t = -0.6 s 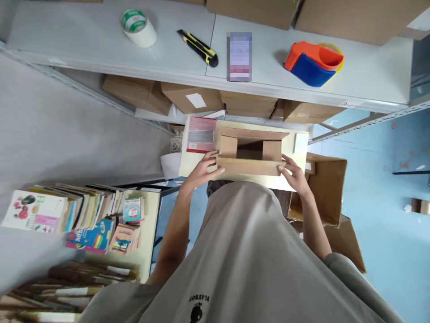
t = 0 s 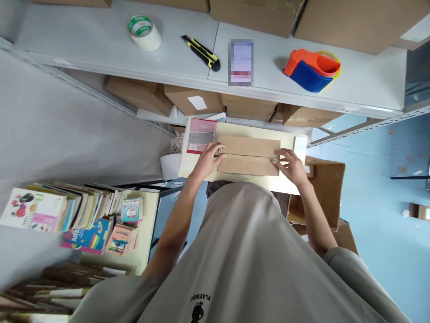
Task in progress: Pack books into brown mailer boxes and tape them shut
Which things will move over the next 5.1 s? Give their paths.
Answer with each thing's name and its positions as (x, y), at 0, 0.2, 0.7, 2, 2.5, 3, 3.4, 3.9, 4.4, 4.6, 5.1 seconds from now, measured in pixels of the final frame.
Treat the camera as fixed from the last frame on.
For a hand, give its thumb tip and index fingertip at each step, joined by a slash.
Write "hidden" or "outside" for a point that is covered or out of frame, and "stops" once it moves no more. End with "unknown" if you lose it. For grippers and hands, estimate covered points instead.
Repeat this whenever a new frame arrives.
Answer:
brown cardboard mailer box: (249, 156) (249, 155) (248, 153) (253, 155) (253, 155) (253, 155) (253, 155) (253, 155) (253, 155) (247, 156) (240, 154)
orange and blue tape dispenser: (312, 69) (312, 69) (312, 69) (270, 127) (243, 149) (223, 156) (244, 156) (219, 145) (218, 148) (216, 149) (214, 148)
left hand: (223, 155)/(225, 149) (223, 151)/(224, 148) (224, 150)/(224, 147) (258, 147)/(254, 143) (226, 149)/(226, 146) (209, 144)/(211, 148) (203, 146)/(206, 153) (214, 147)/(213, 154) unknown
right hand: (273, 161)/(274, 155) (273, 155)/(273, 154) (272, 155)/(272, 154) (262, 143)/(261, 130) (240, 163)/(242, 151) (224, 170)/(231, 156) (229, 164)/(256, 162) (198, 150)/(232, 152) (202, 150)/(227, 155) (202, 152)/(225, 156) (197, 153)/(225, 153)

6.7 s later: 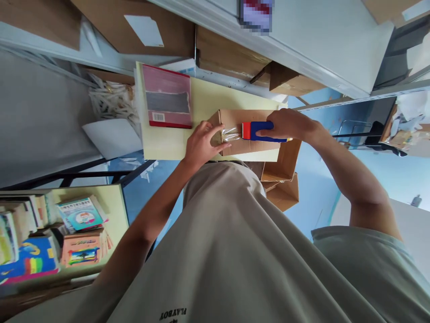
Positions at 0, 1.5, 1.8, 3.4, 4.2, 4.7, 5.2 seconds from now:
brown cardboard mailer box: (239, 131) (236, 135) (235, 137) (239, 136) (262, 122) (230, 126) (234, 126)
orange and blue tape dispenser: (262, 131) (285, 135) hidden (331, 39) stops
left hand: (230, 145)/(223, 127) (245, 157)/(232, 120) (240, 160)/(230, 122) (236, 142)/(215, 134) (245, 122)/(237, 117) (208, 147)/(209, 146) (209, 112)/(210, 117)
right hand: (252, 138)/(267, 133) (282, 137)/(287, 134) unknown

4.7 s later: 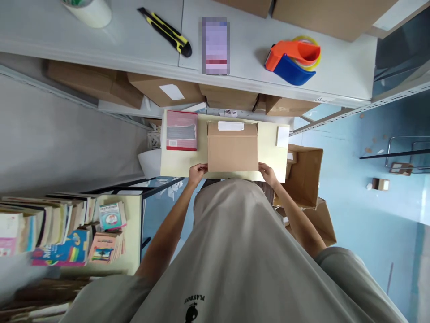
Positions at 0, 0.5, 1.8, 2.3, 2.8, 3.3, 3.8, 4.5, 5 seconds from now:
brown cardboard mailer box: (232, 147) (233, 147) (254, 145) (254, 145) (254, 145) (254, 145) (254, 145) (254, 145) (236, 144)
red and pink wrapped book: (181, 131) (181, 131) (181, 130) (180, 130) (159, 122) (220, 106) (251, 121) (237, 146) (233, 139)
left hand: (207, 165)/(208, 164) (201, 135)/(207, 139) (170, 137)/(167, 137) (177, 140)/(174, 137) (154, 128)/(155, 127) (192, 121)/(189, 116) (211, 115)/(216, 115) (226, 147)/(231, 145) (216, 152)/(212, 133)
right hand: (257, 163)/(255, 164) (268, 145)/(260, 146) (175, 163)/(175, 158) (187, 133)/(191, 138) (161, 128)/(166, 129) (233, 125)/(229, 119) (258, 129)/(256, 109) (247, 142)/(242, 144) (259, 135)/(254, 127)

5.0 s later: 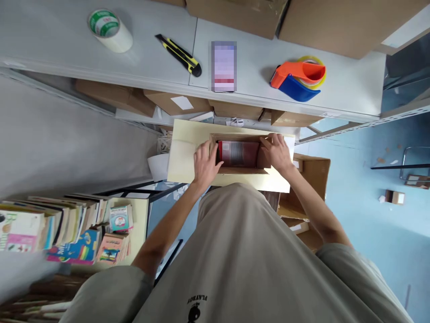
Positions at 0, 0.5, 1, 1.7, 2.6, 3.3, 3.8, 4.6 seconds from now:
orange and blue tape dispenser: (299, 79) (299, 79) (299, 79) (299, 79) (299, 79) (271, 109) (232, 146) (215, 158)
left hand: (221, 162)/(218, 144) (229, 170)/(220, 149) (225, 161)/(212, 139) (218, 151)/(218, 147) (238, 118)/(243, 109) (254, 138)/(254, 134) (228, 161)/(227, 161) (201, 151)/(201, 154)
right hand: (264, 146)/(259, 139) (256, 140)/(258, 138) (260, 136)/(255, 138) (259, 154)/(257, 148) (282, 124)/(285, 108) (262, 123)/(268, 116) (225, 156)/(232, 155) (219, 170)/(225, 162)

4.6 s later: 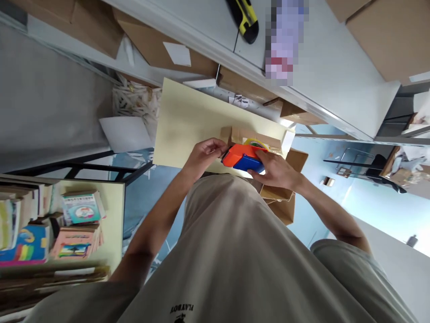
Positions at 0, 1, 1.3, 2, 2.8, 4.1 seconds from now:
orange and blue tape dispenser: (245, 158) (255, 154) (247, 153) (241, 153) (259, 152) (286, 160)
left hand: (228, 147)/(224, 148) (222, 138)/(218, 144) (223, 140)/(222, 146) (239, 157)/(235, 147) (230, 152)/(233, 141) (246, 159)/(233, 135)
right hand: (246, 171)/(249, 161) (244, 155)/(272, 165) (237, 155)/(262, 160) (231, 156)/(250, 153) (252, 154)/(264, 151) (278, 162)/(284, 160)

